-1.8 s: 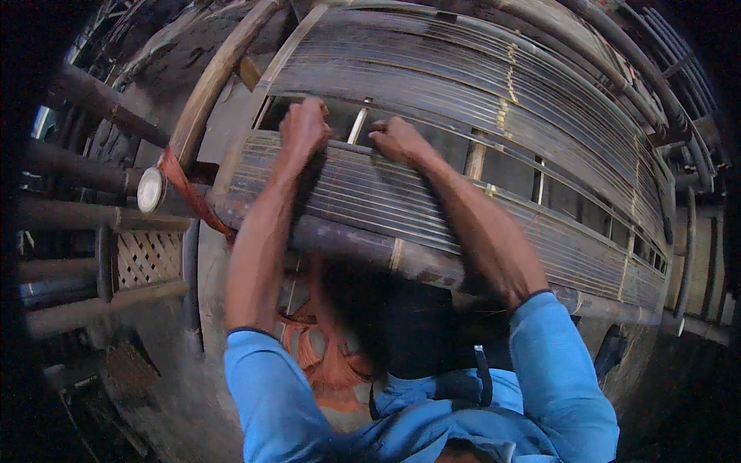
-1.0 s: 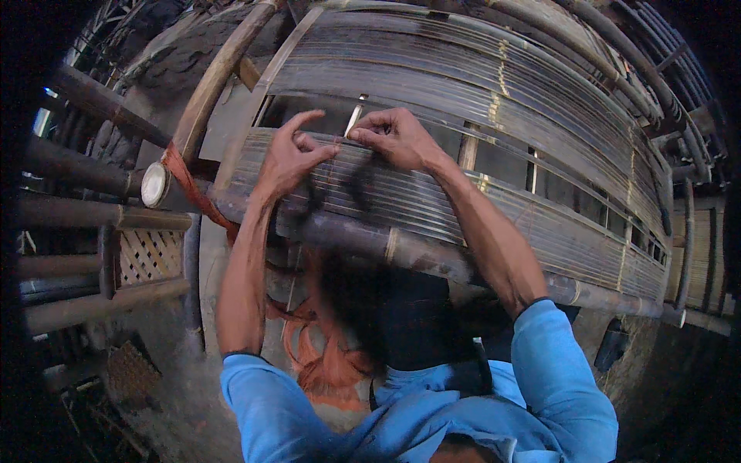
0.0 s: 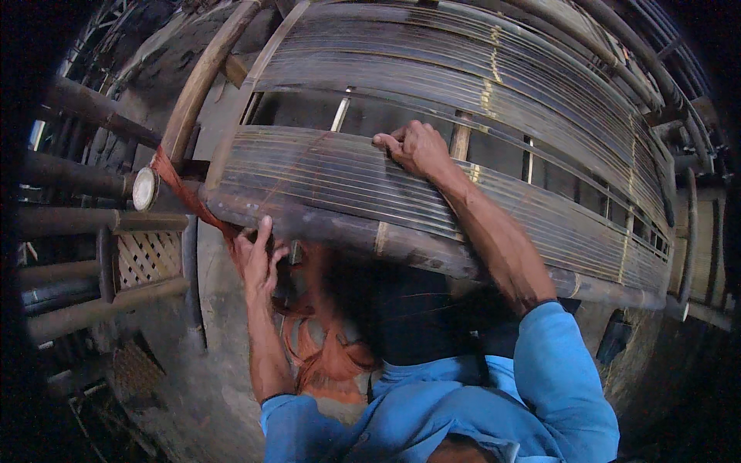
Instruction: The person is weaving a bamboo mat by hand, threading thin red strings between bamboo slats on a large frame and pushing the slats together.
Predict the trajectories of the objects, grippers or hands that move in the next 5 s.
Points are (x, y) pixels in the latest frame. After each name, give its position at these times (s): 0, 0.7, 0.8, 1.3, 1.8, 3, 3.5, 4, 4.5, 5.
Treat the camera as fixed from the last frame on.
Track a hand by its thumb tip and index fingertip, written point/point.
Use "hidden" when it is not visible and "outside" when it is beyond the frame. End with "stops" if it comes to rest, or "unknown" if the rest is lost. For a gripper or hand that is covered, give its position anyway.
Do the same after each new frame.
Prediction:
thin red string: (281, 183) (275, 168) (284, 163) (503, 200) stops
thin red string: hidden hidden hidden (508, 216) (512, 227) (527, 186) (410, 208) (484, 208) (483, 221) (519, 237)
left hand: (252, 218)/(257, 226) (194, 198)/(206, 215) (201, 209)/(198, 218) (499, 251)/(485, 247) (388, 288)/(370, 278) (519, 192)/(519, 180) (307, 334)/(297, 329) (445, 282)/(435, 273) (441, 270)/(432, 277) (424, 335)/(413, 364)
right hand: (380, 136)/(392, 140) (403, 138)/(409, 138) (468, 142)/(470, 137) (556, 190)/(557, 197) (516, 211)/(524, 180) (540, 181)/(530, 179) (543, 188)/(545, 201) (542, 191)/(544, 195) (543, 189)/(543, 194) (544, 201)/(545, 184)

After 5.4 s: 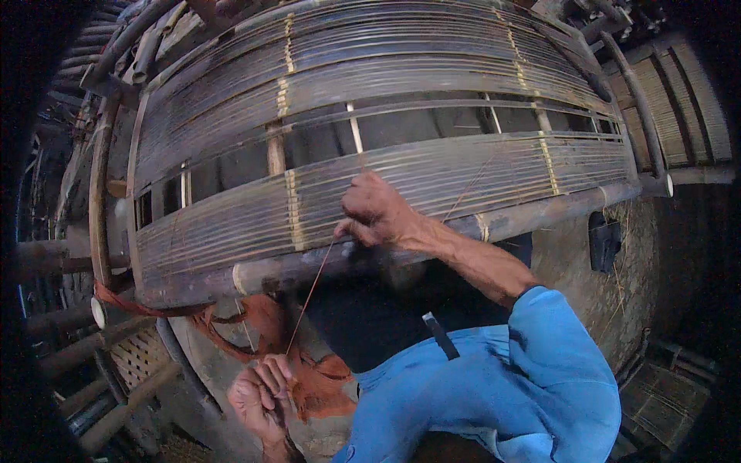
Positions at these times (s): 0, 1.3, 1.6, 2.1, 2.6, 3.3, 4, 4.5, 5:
thin red string: (324, 260) (422, 194) (428, 132) (437, 141) (457, 147) (503, 215) (536, 192) (547, 169) (547, 169)
thin red string: (463, 194) hidden hidden hidden hidden hidden hidden (602, 197) (610, 177)
left hand: (240, 384)/(265, 406) (378, 240)/(376, 254) (259, 188)/(262, 207) (464, 121)/(453, 131) (498, 156)/(492, 148) (506, 434)/(465, 439) outside (414, 309)/(397, 306) (598, 153)/(594, 167)
right hand: (341, 235)/(349, 214) (513, 169)/(509, 157) (519, 132)/(517, 128) (482, 128)/(474, 125) (509, 149)/(502, 144) (500, 131)/(502, 131) (539, 166)/(551, 147) (588, 178)/(596, 180) (570, 221)/(574, 220)

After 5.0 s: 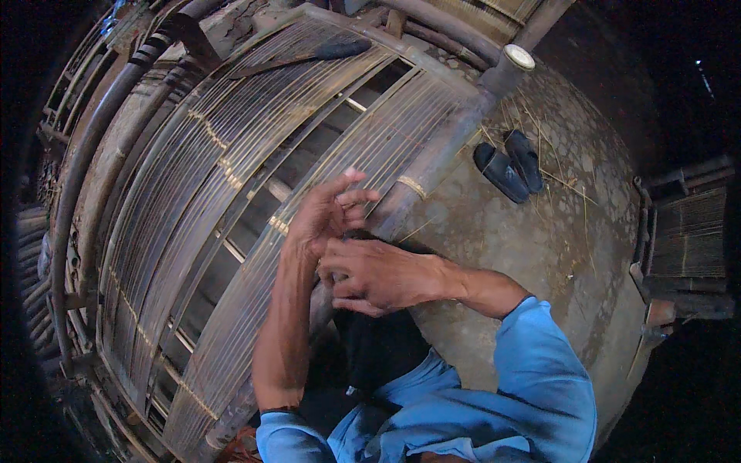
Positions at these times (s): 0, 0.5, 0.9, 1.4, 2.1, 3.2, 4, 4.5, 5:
thin red string: (342, 220) (323, 176) (258, 164) (346, 110) (353, 113) (364, 254) (320, 242) hidden hidden
long thin bamboo slat: (222, 238) (222, 238) (222, 238) (222, 238) (222, 238) (222, 238) (222, 238) (232, 237) (249, 252)
left hand: (346, 170)/(363, 181) (245, 257)/(257, 270) (77, 278)/(83, 254) (341, 118)/(330, 112) (342, 111)/(333, 107) (341, 392)/(348, 360) (235, 417)/(245, 419) (255, 369)/(259, 376) (203, 324)/(191, 320)
right hand: (342, 302)/(347, 296) (376, 97)/(388, 93) (362, 93)/(381, 103) (366, 110)/(357, 109) (370, 111)/(364, 115) (370, 207)/(360, 165) (309, 161)/(302, 143) (281, 185)/(282, 165) (288, 190)/(311, 171)

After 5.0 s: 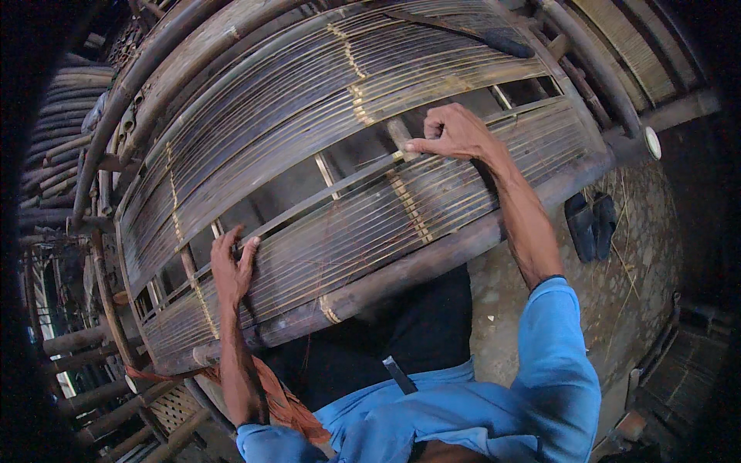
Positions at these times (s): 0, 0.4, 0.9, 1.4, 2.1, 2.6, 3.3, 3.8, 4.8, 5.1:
thin red string: hidden hidden (526, 135) (520, 136) (525, 145) (528, 161) (489, 118) (517, 130) (561, 172) (543, 138)
left hand: (253, 241)/(239, 231) (247, 252)/(238, 242) (340, 285)/(326, 267) (393, 240)/(383, 219) (438, 222)/(436, 212) (517, 217)/(497, 159) (423, 133)/(413, 128) (490, 113)/(492, 118) (477, 127)/(461, 131) (477, 126)/(464, 130)
right hand: (412, 149)/(441, 141) (518, 128)/(524, 124) (511, 129)/(527, 134) (519, 127)/(527, 127) (527, 140)/(530, 141) (524, 148)/(525, 157) (519, 96)/(517, 99) (511, 111)/(512, 115) (621, 277)/(622, 275) (538, 138)/(556, 127)

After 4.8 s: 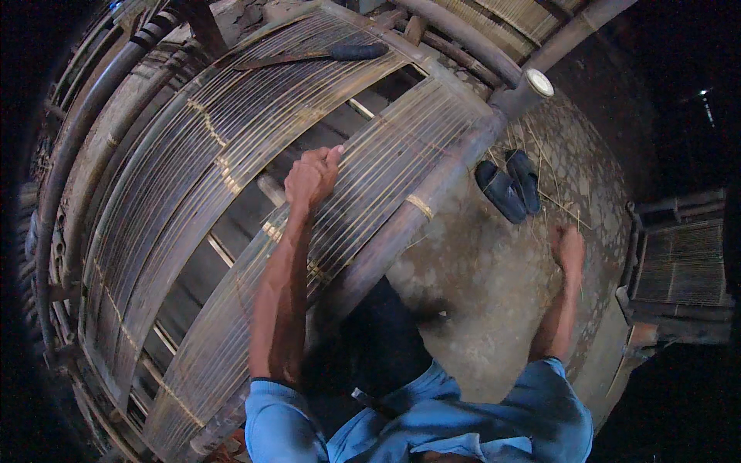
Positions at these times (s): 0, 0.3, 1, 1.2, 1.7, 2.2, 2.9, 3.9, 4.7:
thin red string: (244, 318) (244, 318) (244, 318) (244, 318) (244, 318) (238, 322) (225, 272) (229, 313) (242, 404)
thin red string: (446, 153) (401, 134) (397, 124) (385, 138) hidden hidden hidden (384, 159) (384, 159)
left hand: (340, 150)/(330, 158) (339, 148)/(331, 157) (336, 149)/(331, 156) (334, 147)/(330, 154) (313, 224)/(290, 215) (264, 355)/(260, 360) (207, 288)/(201, 294) (239, 376)/(251, 386) outside
right hand: (552, 222)/(552, 220) (404, 133)/(421, 113) (405, 85)/(414, 100) (393, 128)/(399, 149) (517, 212)/(525, 203) (256, 267)/(251, 255) (235, 238)/(241, 233) (234, 254)/(237, 247) (250, 245)/(264, 232)

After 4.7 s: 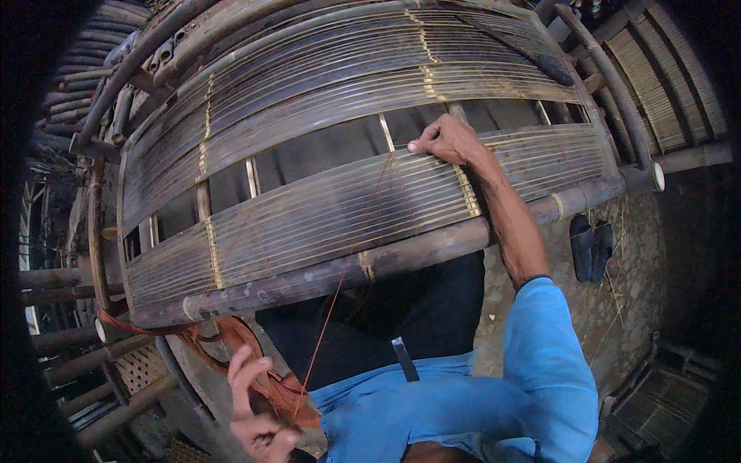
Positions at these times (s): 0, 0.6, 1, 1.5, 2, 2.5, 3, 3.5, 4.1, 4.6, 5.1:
thin red string: (344, 272) (333, 308) (304, 322) (239, 264) (193, 251) (270, 189) (273, 182) (229, 215) (240, 251) (239, 253) (204, 265)
left hand: (298, 425)/(295, 428) (295, 447)/(293, 455) (228, 368)/(241, 378) (211, 289)/(208, 293) (143, 298)/(146, 298) (256, 184)/(250, 185) (264, 179)/(262, 175) (189, 259)/(199, 269) (192, 315)/(185, 315) (219, 299)/(225, 306) (157, 320)/(178, 335)
right hand: (410, 149)/(423, 149) (370, 237)/(380, 217) (382, 293)/(405, 273) (256, 267)/(256, 241) (240, 203)/(250, 202) (269, 175)/(274, 172) (271, 175)/(279, 178) (259, 190)/(262, 187) (273, 188)/(297, 184) (279, 188)/(298, 185) (235, 248)/(245, 230)

